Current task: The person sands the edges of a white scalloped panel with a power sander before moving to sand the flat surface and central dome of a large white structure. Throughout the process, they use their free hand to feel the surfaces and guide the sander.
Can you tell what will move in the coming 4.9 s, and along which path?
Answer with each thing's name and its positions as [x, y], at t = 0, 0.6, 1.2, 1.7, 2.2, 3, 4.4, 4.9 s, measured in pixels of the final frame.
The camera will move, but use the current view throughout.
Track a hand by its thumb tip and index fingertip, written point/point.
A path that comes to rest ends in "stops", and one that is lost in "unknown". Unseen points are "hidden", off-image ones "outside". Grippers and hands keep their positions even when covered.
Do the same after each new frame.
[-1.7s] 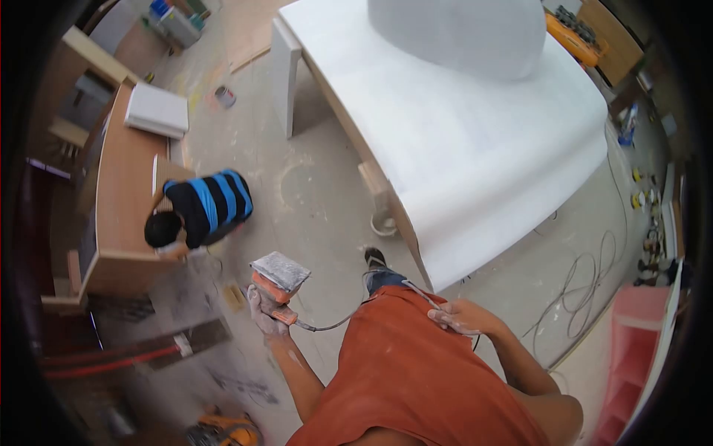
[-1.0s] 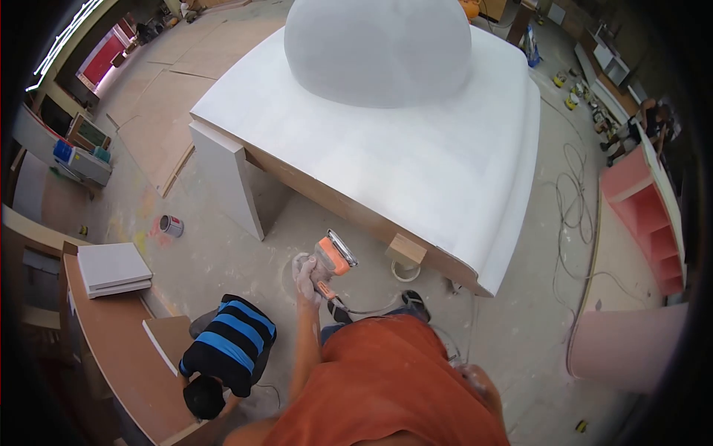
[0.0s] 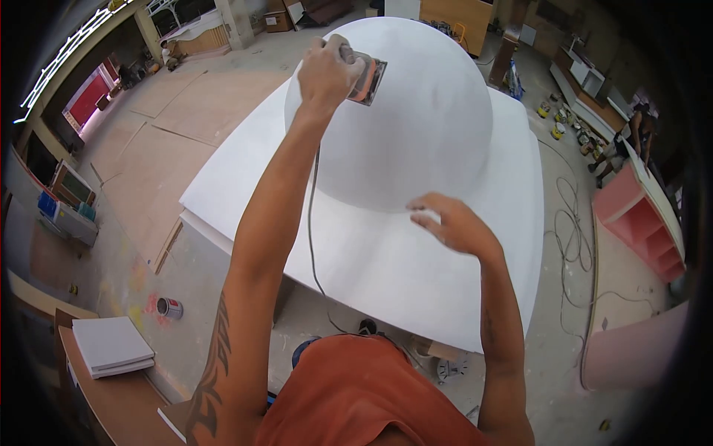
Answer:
orange and grey corded power sander: [359, 75] [344, 48] [369, 34] [391, 42] [413, 31] [374, 28] [367, 53] [389, 45]
left hand: [358, 62]/[345, 53] [340, 30]/[332, 24] [373, 13]/[368, 7] [426, 31]/[423, 27] [349, 61]/[344, 47] [377, 83]/[371, 67] [330, 82]/[335, 71] [355, 103]/[366, 90]
right hand: [416, 220]/[416, 212] [399, 54]/[405, 51] [432, 71]/[440, 64] [393, 13]/[405, 20] [406, 16]/[422, 0] [365, 20]/[359, 6] [372, 53]/[370, 29] [390, 32]/[397, 13]

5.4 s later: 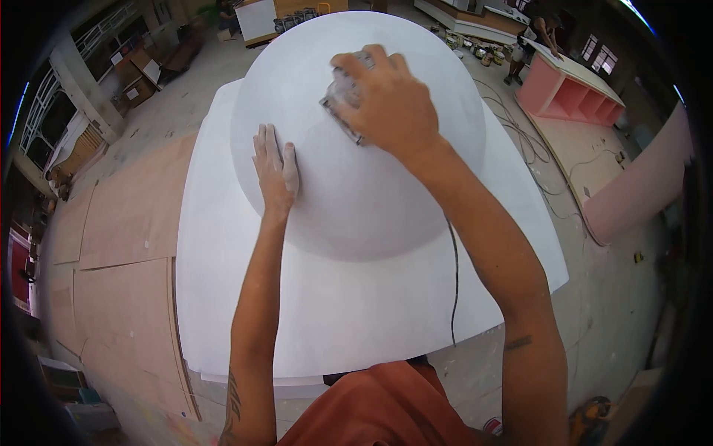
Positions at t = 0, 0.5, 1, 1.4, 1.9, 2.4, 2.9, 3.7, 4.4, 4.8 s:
orange and grey corded power sander: [350, 98] [393, 34] [381, 40] [353, 52] [419, 56] [327, 81] [418, 78] [364, 118] [461, 116] [369, 122]
left hand: [287, 143]/[267, 124] [342, 130]/[338, 101] [332, 129]/[328, 101] [311, 121]/[294, 99] [335, 102]/[321, 77] [264, 109]/[264, 93] [341, 121]/[331, 90] [263, 117]/[270, 99] [334, 126]/[326, 100] [294, 126]/[301, 103]
right hand: [346, 102]/[335, 69] [390, 6]/outside [372, 17]/outside [348, 26]/[350, 6] [418, 32]/[419, 8] [313, 92]/[294, 76] [424, 62]/[426, 38] [329, 132]/[320, 108] [468, 99]/[487, 83] [358, 133]/[356, 107]

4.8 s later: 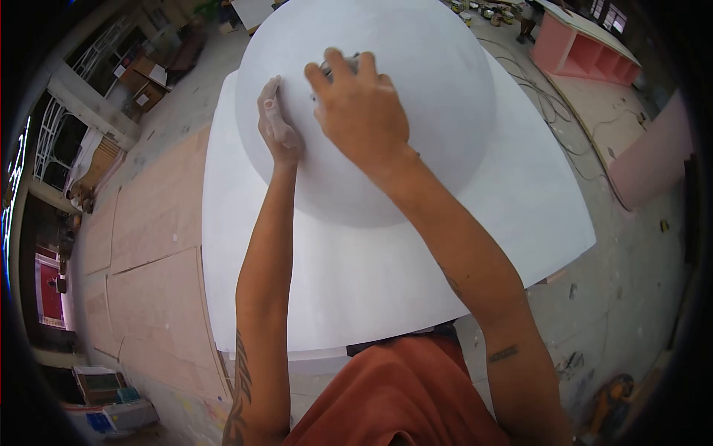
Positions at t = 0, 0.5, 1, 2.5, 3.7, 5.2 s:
orange and grey corded power sander: [340, 80] [422, 109] [480, 101] [449, 127] [475, 189] [487, 118]
left hand: [274, 98]/[281, 76] [342, 100]/[330, 66] [387, 127]/[393, 111] [349, 91]/[368, 80] [371, 130]/[379, 108] [377, 118]/[386, 98]
right hand: [332, 94]/[324, 68] [425, 113]/[435, 84] [494, 91]/[509, 79] [429, 147]/[436, 130] [486, 191]/[496, 190] [495, 109]/[502, 104]

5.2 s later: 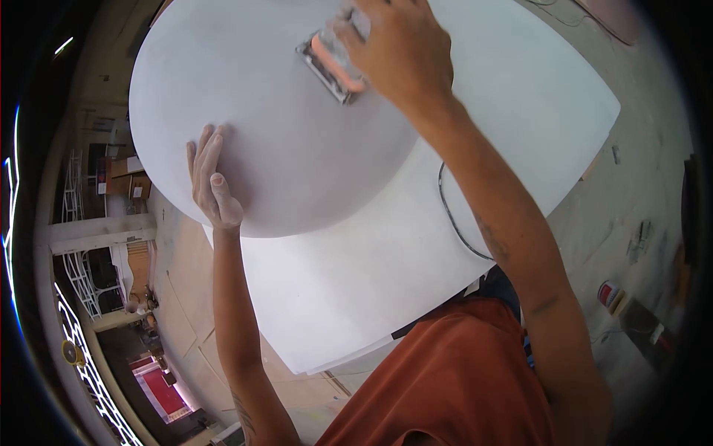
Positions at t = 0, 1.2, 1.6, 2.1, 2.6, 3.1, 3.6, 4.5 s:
orange and grey corded power sander: [339, 56] [435, 71] [437, 78] [420, 100] [375, 202] [433, 99] [401, 148] [415, 80]
left hand: [215, 176]/[223, 132] [284, 126]/[277, 80] [274, 109]/[271, 68] [289, 16]/outside [268, 108]/[265, 75] [272, 104]/[271, 71] [275, 97]/[280, 69] [265, 89]/[263, 62]
right hand: [341, 35]/[346, 19] [446, 49]/[451, 54] [453, 63]/[453, 63] [447, 96]/[451, 96] [398, 206]/[403, 202] [459, 88]/[457, 85] [429, 145]/[432, 142] [437, 60]/[439, 53]

